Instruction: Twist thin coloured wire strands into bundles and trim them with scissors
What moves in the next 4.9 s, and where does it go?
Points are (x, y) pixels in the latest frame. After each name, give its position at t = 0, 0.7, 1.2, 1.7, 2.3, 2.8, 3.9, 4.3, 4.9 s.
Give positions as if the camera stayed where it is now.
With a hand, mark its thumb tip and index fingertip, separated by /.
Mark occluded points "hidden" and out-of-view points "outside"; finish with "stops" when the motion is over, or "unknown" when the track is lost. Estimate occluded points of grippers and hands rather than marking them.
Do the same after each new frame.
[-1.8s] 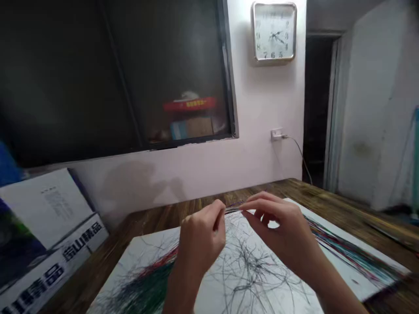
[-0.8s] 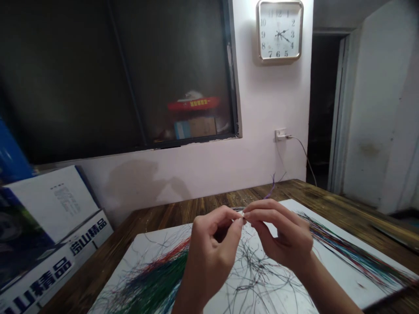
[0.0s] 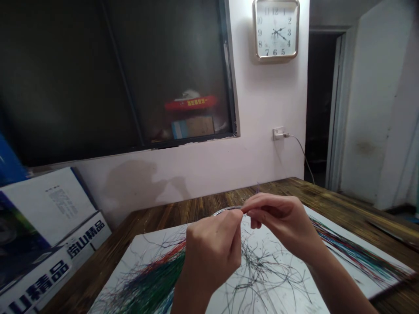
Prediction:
purple wire bundle: (245, 210) (244, 217) (244, 220) (245, 220) (246, 219) (248, 220) (238, 219) (246, 218) (252, 222)
left hand: (235, 222)/(243, 225) (241, 220)/(247, 236) (242, 222)/(247, 238) (243, 222)/(247, 238) (243, 221)/(245, 238) (246, 224)/(248, 242) (238, 218)/(240, 236) (234, 228)/(246, 231) (238, 233)/(251, 235)
right hand: (248, 216)/(244, 215) (255, 212)/(243, 220) (253, 217)/(246, 225) (252, 216)/(245, 225) (254, 216)/(248, 227) (257, 221)/(248, 228) (246, 226)/(237, 225) (251, 222)/(248, 221) (251, 233)/(250, 222)

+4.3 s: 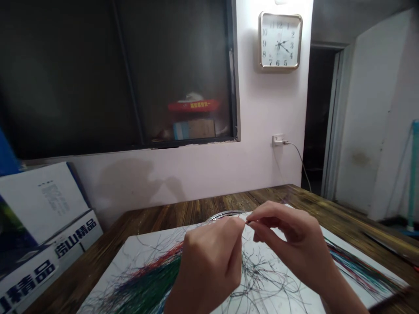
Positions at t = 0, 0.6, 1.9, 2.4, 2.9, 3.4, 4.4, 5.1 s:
purple wire bundle: (247, 222) (254, 227) (247, 224) (251, 231) (252, 232) (257, 229) (254, 227) (248, 237)
left hand: (235, 232)/(248, 236) (240, 237)/(253, 240) (240, 229)/(249, 231) (240, 233)/(252, 241) (245, 235)/(252, 246) (254, 228)/(262, 244) (248, 231)/(256, 238) (245, 226)/(245, 259)
right hand: (253, 227)/(250, 226) (253, 238)/(252, 227) (252, 223)/(251, 230) (253, 230)/(254, 234) (257, 229)/(251, 236) (260, 222)/(255, 230) (255, 230)/(252, 231) (258, 241)/(252, 248)

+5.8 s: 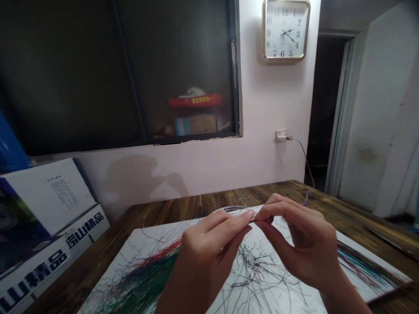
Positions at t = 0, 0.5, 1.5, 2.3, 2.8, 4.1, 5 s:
purple wire bundle: (253, 221) (251, 224) (254, 219) (259, 227) (247, 219) (251, 219) (245, 222)
left hand: (244, 230)/(261, 217) (243, 228)/(256, 231) (240, 221)/(251, 214) (254, 227)/(265, 240) (241, 208)/(246, 228) (240, 218)/(250, 228) (237, 226)/(244, 235)
right hand: (260, 227)/(257, 226) (261, 228)/(254, 231) (262, 223)/(259, 223) (267, 230)/(263, 233) (260, 222)/(257, 227) (258, 222)/(254, 226) (257, 225)/(252, 229)

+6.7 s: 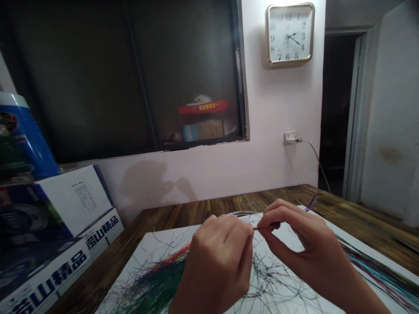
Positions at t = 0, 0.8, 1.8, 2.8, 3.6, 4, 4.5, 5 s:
purple wire bundle: (256, 229) (257, 227) (260, 228) (261, 221) (262, 223) (262, 227) (268, 228) (268, 229)
left hand: (246, 233)/(255, 241) (248, 234)/(258, 235) (247, 235)/(263, 238) (253, 226)/(262, 231) (254, 230)/(263, 230) (251, 231)/(264, 236) (257, 234)/(269, 238) (259, 235)/(270, 240)
right hand: (268, 230)/(263, 236) (270, 230)/(264, 234) (273, 231)/(267, 236) (272, 223)/(267, 226) (275, 228)/(268, 227) (272, 233)/(266, 232) (278, 235)/(273, 233) (277, 235)/(272, 234)

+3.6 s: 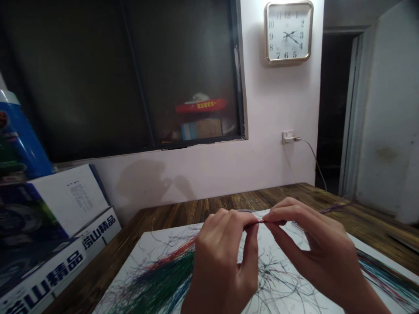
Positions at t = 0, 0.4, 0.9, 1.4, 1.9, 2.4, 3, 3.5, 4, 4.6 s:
purple wire bundle: (261, 222) (260, 225) (266, 226) (266, 227) (267, 234) (257, 226) (255, 230) (249, 212) (248, 210) (244, 203)
left hand: (253, 228)/(261, 229) (249, 229)/(262, 235) (255, 233)/(267, 236) (258, 233)/(269, 239) (257, 238)/(265, 251) (245, 232)/(259, 232) (241, 241)/(244, 252) (215, 217)/(228, 218) (209, 211)/(214, 213) (199, 214)/(206, 212)
right hand: (273, 226)/(267, 225) (270, 231)/(264, 230) (276, 233)/(271, 231) (275, 233)/(270, 232) (278, 240)/(269, 244) (275, 224)/(262, 228) (281, 228)/(260, 228) (292, 219)/(266, 216) (290, 213)/(278, 214) (296, 205)/(282, 204)

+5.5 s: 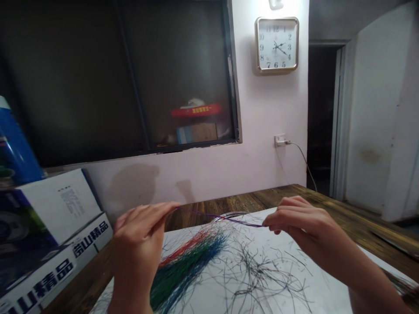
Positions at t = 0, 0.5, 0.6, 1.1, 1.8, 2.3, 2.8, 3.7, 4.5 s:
purple wire bundle: (228, 219) (229, 207) (228, 209) (228, 207) (234, 208) (228, 170) (244, 168) (224, 190) (219, 178)
left hand: (170, 211)/(179, 207) (171, 213)/(183, 210) (164, 212)/(177, 207) (164, 214)/(178, 211) (173, 217)/(189, 217) (198, 212)/(199, 209) (252, 213)/(241, 222) (246, 229)/(243, 215) (231, 218)/(231, 217)
right hand: (275, 220)/(268, 233) (280, 207)/(275, 212) (275, 214)/(268, 220) (289, 203)/(276, 207) (293, 195)/(280, 203) (287, 188)/(289, 168) (245, 210)/(243, 213) (240, 227)/(242, 238) (243, 224)/(246, 234)

